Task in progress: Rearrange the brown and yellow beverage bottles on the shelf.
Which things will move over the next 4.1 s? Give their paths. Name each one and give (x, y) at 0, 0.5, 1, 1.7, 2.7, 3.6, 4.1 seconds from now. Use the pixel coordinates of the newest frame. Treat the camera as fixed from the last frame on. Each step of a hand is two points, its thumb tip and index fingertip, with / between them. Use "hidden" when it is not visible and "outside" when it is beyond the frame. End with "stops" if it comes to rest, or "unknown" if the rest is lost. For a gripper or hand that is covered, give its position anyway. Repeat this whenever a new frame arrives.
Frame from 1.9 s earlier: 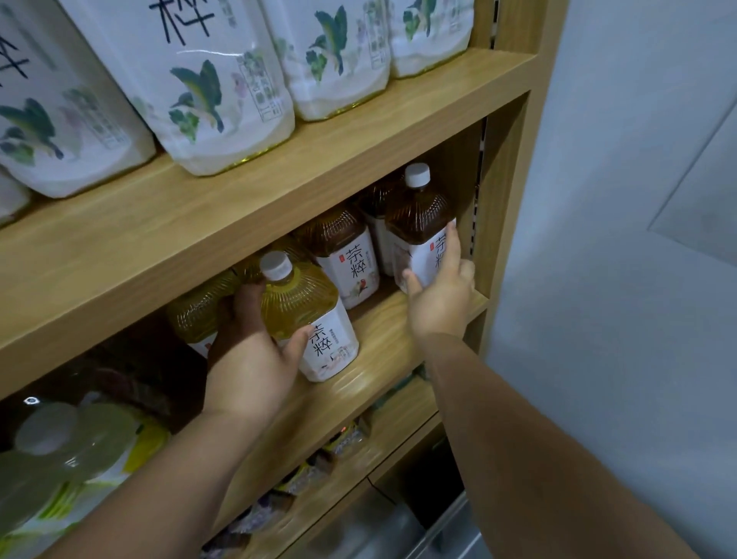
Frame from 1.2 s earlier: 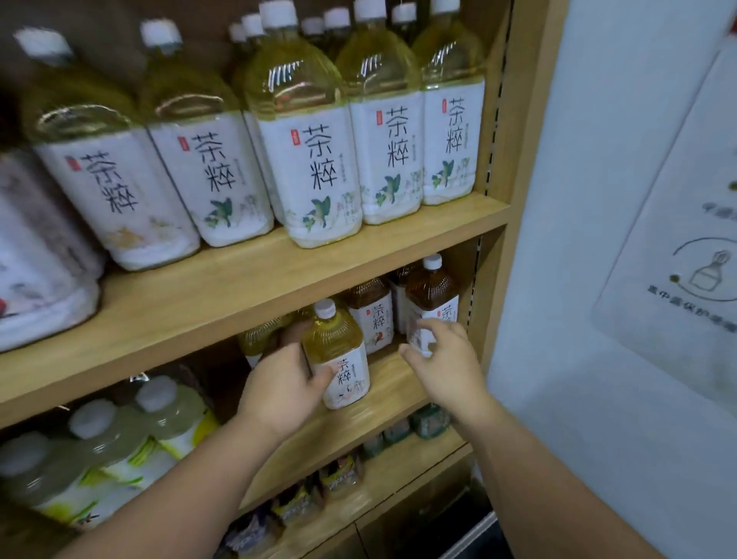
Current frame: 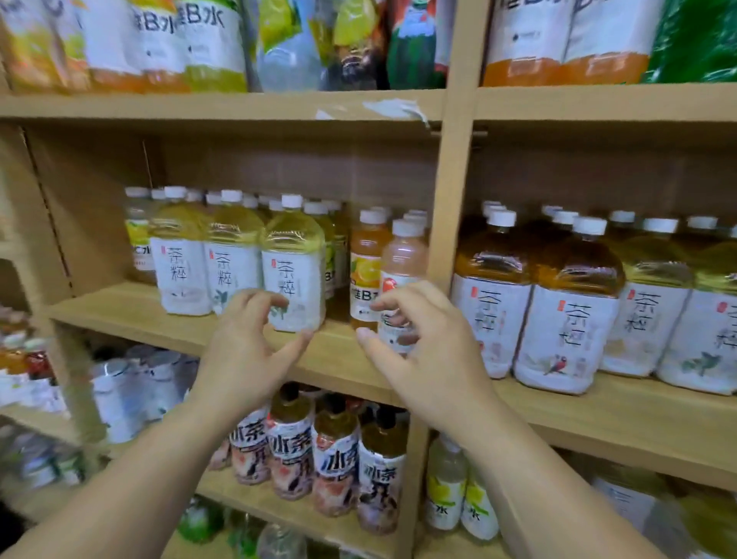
yellow tea bottle with green bird label: (234, 254) (234, 254) (228, 257) (237, 259) (245, 255) outside outside
yellow tea bottle with green bird label: (294, 265) (294, 265) (290, 265) (283, 273) (388, 310) outside outside
left hand: (309, 332)/(288, 306) (252, 260)/(240, 219) (247, 262)/(255, 197) (265, 260)/(255, 209) (266, 260)/(251, 195) outside outside
right hand: (360, 330)/(367, 307) (282, 252)/(295, 223) (262, 258)/(270, 210) (251, 268)/(268, 222) (351, 271)/(386, 221) outside outside

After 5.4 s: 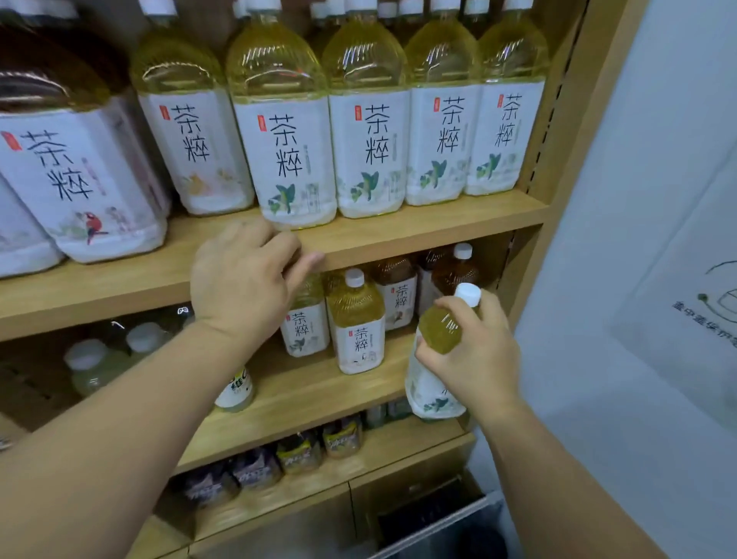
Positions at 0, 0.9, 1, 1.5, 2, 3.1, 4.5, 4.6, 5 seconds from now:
yellow tea bottle with green bird label: (443, 355) (330, 370) (329, 367) (334, 366) (307, 354) (305, 333) hidden hidden hidden
left hand: (314, 245)/(283, 252) (280, 353)/(274, 331) (293, 380)/(287, 349) (333, 377)/(309, 325) (307, 365)/(281, 329) (304, 342)/(274, 299) outside outside outside
right hand: (418, 340)/(435, 303) (308, 389)/(324, 333) (309, 389)/(324, 337) (336, 401)/(364, 348) (316, 390)/(333, 365) (344, 364)/(385, 331) outside outside outside

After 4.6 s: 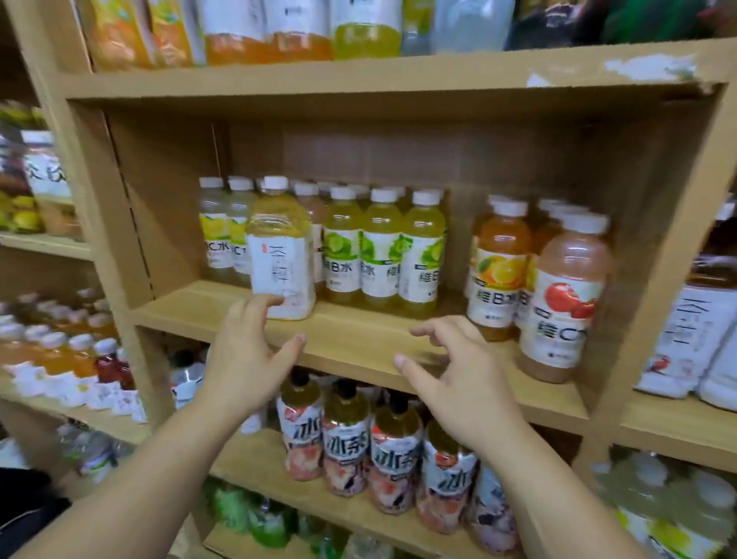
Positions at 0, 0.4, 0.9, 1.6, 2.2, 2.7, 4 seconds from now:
yellow tea bottle with crane label: (281, 250) (274, 248) (280, 253) (325, 276) outside outside outside
left hand: (302, 336)/(283, 300) (269, 287)/(257, 251) (273, 286)/(266, 248) (321, 336)/(317, 274) outside/(681, 505) outside outside
right hand: (397, 356)/(407, 335) (322, 312)/(332, 294) (291, 288)/(307, 261) (339, 317)/(367, 288) outside outside outside

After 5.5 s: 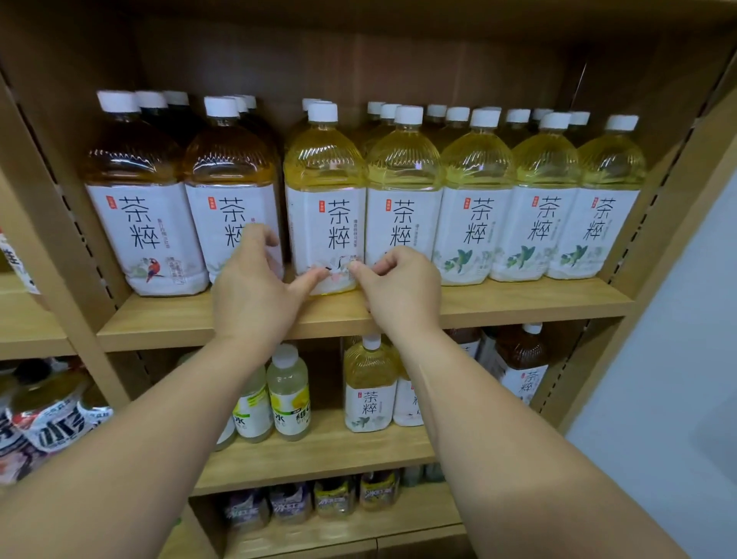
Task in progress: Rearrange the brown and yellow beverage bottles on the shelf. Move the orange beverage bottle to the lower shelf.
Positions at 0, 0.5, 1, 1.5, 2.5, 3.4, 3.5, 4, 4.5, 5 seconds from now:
left hand: (323, 263)/(274, 241) (319, 267)/(272, 213) (322, 261)/(265, 209) (260, 271)/(173, 225) (241, 289)/(196, 235) outside outside outside outside outside
right hand: (354, 259)/(375, 277) (383, 273)/(398, 238) (368, 280)/(394, 219) (368, 317)/(375, 280) (312, 301)/(332, 251) outside outside outside outside outside

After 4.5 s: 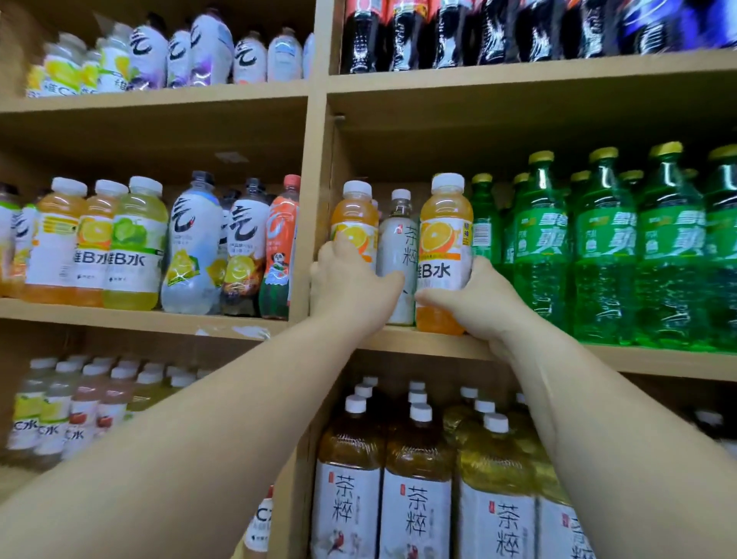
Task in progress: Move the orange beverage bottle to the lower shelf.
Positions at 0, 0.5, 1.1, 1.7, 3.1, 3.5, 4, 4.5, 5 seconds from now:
orange vitamin B drink bottle: (354, 236) (364, 247) (303, 228) (77, 387) (244, 460) stops
orange vitamin B drink bottle: (444, 255) (439, 253) (440, 244) (295, 321) (328, 497) (351, 492) (304, 477) (242, 494) (307, 479)
pink cherry vitamin C bottle: (260, 521) (260, 521) (260, 521) (260, 521) (260, 521) (266, 485) (185, 466) (73, 472) (118, 447)
left hand: (400, 269)/(351, 243) (395, 276)/(352, 261) (341, 283)/(313, 251) (81, 447)/(76, 404) (258, 429)/(254, 386) (289, 418)/(280, 402) (186, 388)/(190, 375) (84, 407)/(84, 391) (114, 394)/(120, 383)
right hand: (410, 297)/(441, 272) (415, 284)/(448, 272) (419, 279)/(451, 271) (237, 398)/(270, 358) (250, 557)/(284, 508) (282, 557)/(324, 500) outside/(272, 512) outside/(209, 508) (176, 528)/(237, 499)

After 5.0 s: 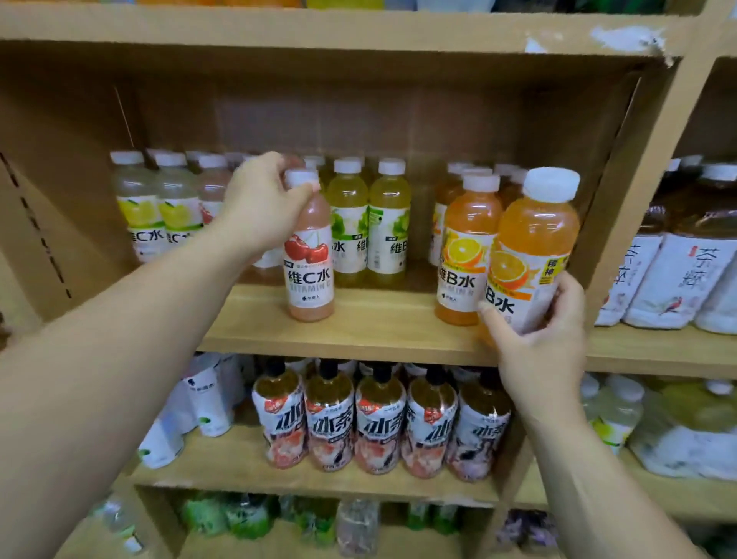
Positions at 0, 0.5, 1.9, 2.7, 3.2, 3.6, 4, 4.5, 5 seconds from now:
orange vitamin B drink bottle: (529, 259) (525, 264) (523, 254) (513, 280) stops
pink cherry vitamin C bottle: (307, 247) (310, 243) (331, 233) (339, 283) (339, 283) (339, 283) (339, 283) (339, 283) hidden
clear water bottle with pink label: (358, 527) (358, 527) (358, 527) (358, 527) (358, 527) (358, 527) outside outside outside
left hand: (319, 179)/(299, 170) (323, 206)/(290, 170) (343, 281)/(309, 241) (330, 552)/(318, 523) (344, 545)/(339, 505) (331, 543)/(346, 510) outside/(367, 535) outside/(484, 554) outside/(600, 504)
right hand: (479, 305)/(534, 274) (483, 303)/(528, 276) (476, 307)/(495, 284) (391, 549)/(395, 535) (365, 545)/(369, 517) (358, 534)/(362, 520) outside/(382, 540) outside/(492, 554) outside/(613, 496)

